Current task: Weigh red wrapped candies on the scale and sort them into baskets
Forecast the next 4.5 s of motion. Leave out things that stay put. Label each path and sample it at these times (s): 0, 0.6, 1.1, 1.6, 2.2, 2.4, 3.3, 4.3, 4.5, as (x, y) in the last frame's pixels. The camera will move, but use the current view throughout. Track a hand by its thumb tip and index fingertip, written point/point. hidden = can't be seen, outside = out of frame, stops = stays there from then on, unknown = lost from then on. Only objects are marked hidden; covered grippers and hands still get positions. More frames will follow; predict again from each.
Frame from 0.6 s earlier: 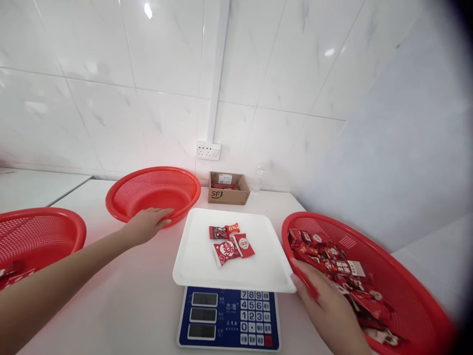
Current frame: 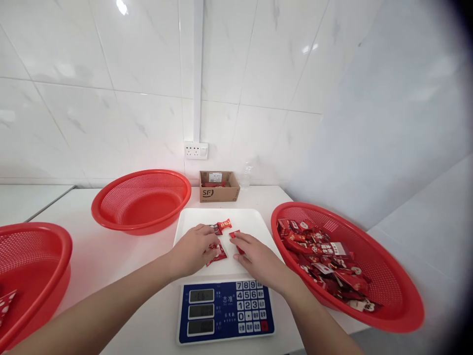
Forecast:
dark brown and red wrapped candy: (215, 229) (210, 229) (209, 223) (224, 242) (235, 252) (229, 255) (226, 255) (220, 251) (218, 245)
left hand: (217, 248)/(219, 249) (208, 236)/(216, 228) (217, 232)/(215, 222) (236, 254)/(231, 221) (214, 257)/(217, 240) (210, 257)/(216, 246) (219, 249)/(219, 239) (222, 256)/(224, 241) (228, 248)/(228, 234)
right hand: (234, 254)/(226, 240) (229, 229)/(221, 226) (226, 222)/(222, 230) (226, 222)/(225, 244) (235, 232)/(244, 249) (231, 235)/(238, 250) (237, 249)/(229, 237) (240, 238)/(236, 233) (237, 235)/(232, 234)

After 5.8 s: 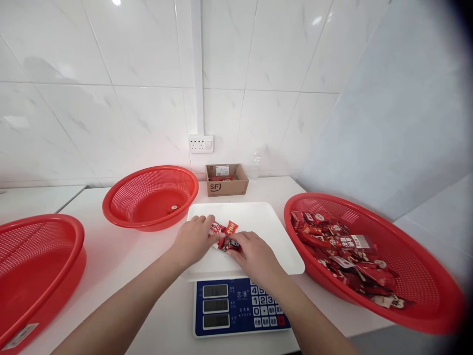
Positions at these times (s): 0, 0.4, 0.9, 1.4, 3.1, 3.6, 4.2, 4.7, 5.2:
dark brown and red wrapped candy: (231, 244) (242, 245) (243, 252) (258, 232) (173, 204) stops
small orange wrapped candy: (231, 227) (231, 227) (238, 230) (247, 242) hidden hidden hidden hidden hidden
red and white patterned candy: (217, 233) (191, 195) (157, 216) stops
flat red candy packet with gold print: hidden hidden hidden hidden hidden (323, 237) (308, 208) (221, 226) (239, 208)
red polka-dot candy: hidden hidden hidden hidden hidden hidden (328, 235) (244, 240) (246, 250)
left hand: (218, 229)/(212, 225) (191, 206)/(192, 195) (241, 234)/(237, 233) (255, 246)/(251, 237) unknown
right hand: (231, 250)/(227, 240) (243, 251)/(236, 240) (252, 259)/(236, 247) (253, 235)/(253, 222) (314, 260)/(297, 244) (325, 247)/(311, 230) (316, 214)/(313, 199) (235, 222)/(226, 211) (250, 205)/(248, 195)

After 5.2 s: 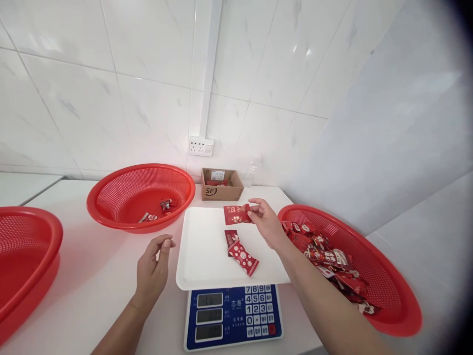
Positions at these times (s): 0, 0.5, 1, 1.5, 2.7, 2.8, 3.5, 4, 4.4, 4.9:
flat red candy packet with gold print: (237, 214) (228, 228) (228, 228) (228, 228) (228, 228) (228, 228) (226, 222) (225, 223) (223, 222) (227, 223)
red polka-dot candy: (243, 257) (241, 254) (246, 238) (238, 242) (241, 244) (241, 245) (243, 242) (242, 242) (237, 245) (233, 243)
dark red candy with white lettering: (231, 238) (231, 238) (231, 238) (231, 238) (231, 238) (231, 238) (240, 256) (237, 254) (230, 253) (227, 255)
red candy packet with gold square label: hidden hidden hidden hidden hidden hidden hidden hidden (298, 221) (250, 245)
left hand: (168, 242)/(171, 239) (169, 242)/(172, 239) (170, 242)/(173, 240) (168, 242)/(171, 239) (187, 241)/(188, 238) (205, 242)/(205, 239) (249, 252)/(249, 230) (248, 262)/(252, 241) (241, 261)/(246, 234) (237, 264)/(238, 234)
right hand: (250, 212)/(247, 203) (245, 258)/(237, 243) (246, 242)/(243, 227) (239, 248)/(230, 241) (239, 252)/(236, 233) (242, 255)/(237, 238) (259, 247)/(249, 234) (285, 237)/(287, 235) (303, 221)/(300, 226) (254, 238)/(243, 225)

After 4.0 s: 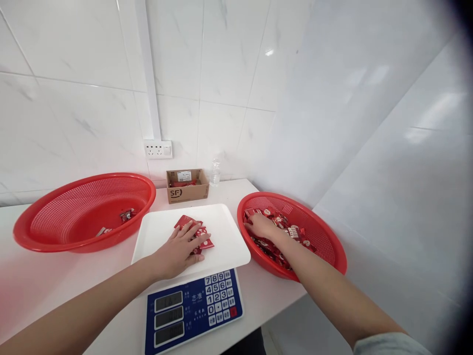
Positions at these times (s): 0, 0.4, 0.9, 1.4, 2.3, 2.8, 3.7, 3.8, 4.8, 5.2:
red plastic basket: (86, 212) (86, 212) (86, 212) (86, 212) (86, 212) (89, 212) outside stops
red plastic basket: outside outside outside outside outside outside (22, 223) (30, 218) (84, 214) (84, 214)
red polka-dot candy: (203, 238) (199, 242) (195, 241) stops
dark red candy with white lettering: (195, 250) (189, 251) (186, 254) (184, 253) (180, 251) (180, 251) (180, 251) (180, 251) (175, 249) (166, 241)
red candy packet with gold square label: hidden (253, 208) (209, 239) (208, 236) (208, 247) stops
left hand: (204, 256)/(210, 235) (197, 257)/(204, 230) (192, 260)/(196, 231) (206, 250)/(206, 225) (33, 235)/outside (53, 223)/(8, 216) unknown
right hand: (246, 225)/(248, 222) (256, 208)/(255, 212) (209, 232)/(200, 221) (240, 238)/(238, 227) (249, 246)/(248, 235) stops

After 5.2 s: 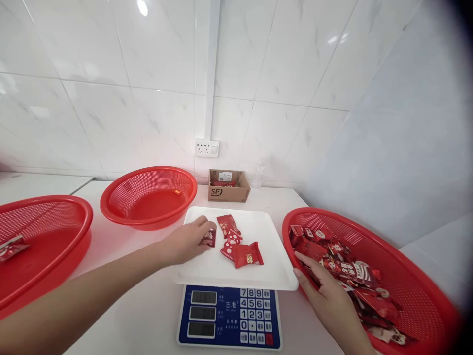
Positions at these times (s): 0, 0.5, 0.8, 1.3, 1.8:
red polka-dot candy: (231, 245) (231, 245) (231, 245) (249, 249) (249, 239)
dark red candy with white lettering: (208, 237) (163, 202) stops
red candy packet with gold square label: (248, 255) (248, 255) (248, 255) (257, 273) (259, 259)
left hand: (206, 242)/(215, 231) (208, 228)/(230, 219) (220, 231)/(233, 223) (264, 267)/(253, 241) (266, 262)/(257, 243)

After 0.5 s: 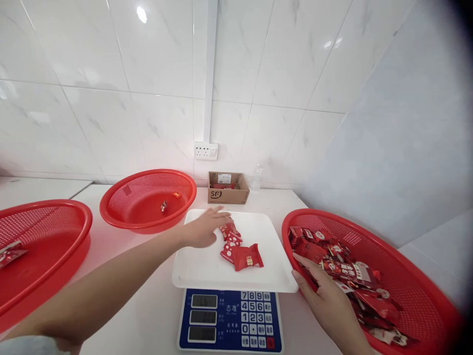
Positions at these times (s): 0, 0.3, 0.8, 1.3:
red polka-dot candy: (231, 246) (231, 246) (249, 252) (249, 241)
red candy packet with gold square label: (248, 257) (248, 257) (258, 275) (259, 262)
left hand: (208, 230)/(230, 221) (220, 233)/(233, 225) (264, 269)/(253, 244) (266, 264)/(257, 246)

